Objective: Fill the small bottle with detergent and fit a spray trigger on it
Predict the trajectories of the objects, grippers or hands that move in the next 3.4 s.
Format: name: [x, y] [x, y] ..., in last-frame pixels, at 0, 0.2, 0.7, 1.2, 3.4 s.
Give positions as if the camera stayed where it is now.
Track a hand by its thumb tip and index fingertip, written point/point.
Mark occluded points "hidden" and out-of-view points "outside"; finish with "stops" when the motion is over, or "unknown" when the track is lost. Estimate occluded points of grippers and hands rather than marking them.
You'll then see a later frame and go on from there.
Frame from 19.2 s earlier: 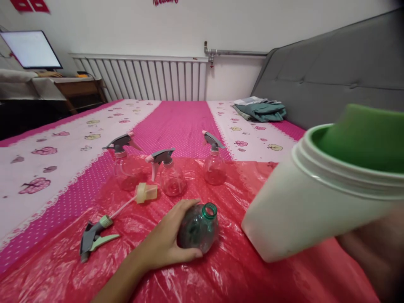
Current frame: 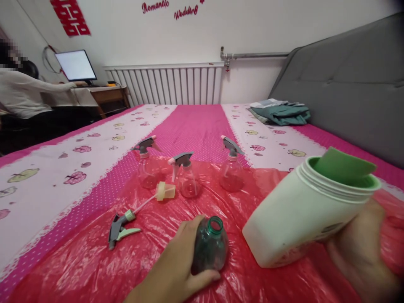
white detergent jug with green spout: [306, 212] [298, 209] [302, 207] [301, 199] [299, 204]
small green transparent bottle: [210, 246] [209, 244] [189, 223] [197, 225] [199, 224]
left hand: [212, 272]/[209, 219] [212, 270]/[207, 218] [193, 239]/[184, 199] [206, 253]/[197, 207] [208, 250]/[202, 202]
right hand: [340, 191]/[337, 202] [338, 184]/[316, 187] [344, 181]/[318, 186] [368, 186]/[318, 181] [372, 188]/[320, 178]

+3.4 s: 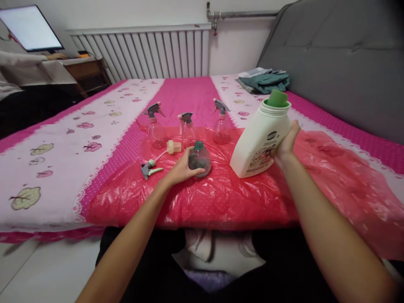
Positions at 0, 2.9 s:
white detergent jug with green spout: [262, 140] [272, 145]
right hand: [298, 121]/[273, 119] [291, 129]/[284, 137]

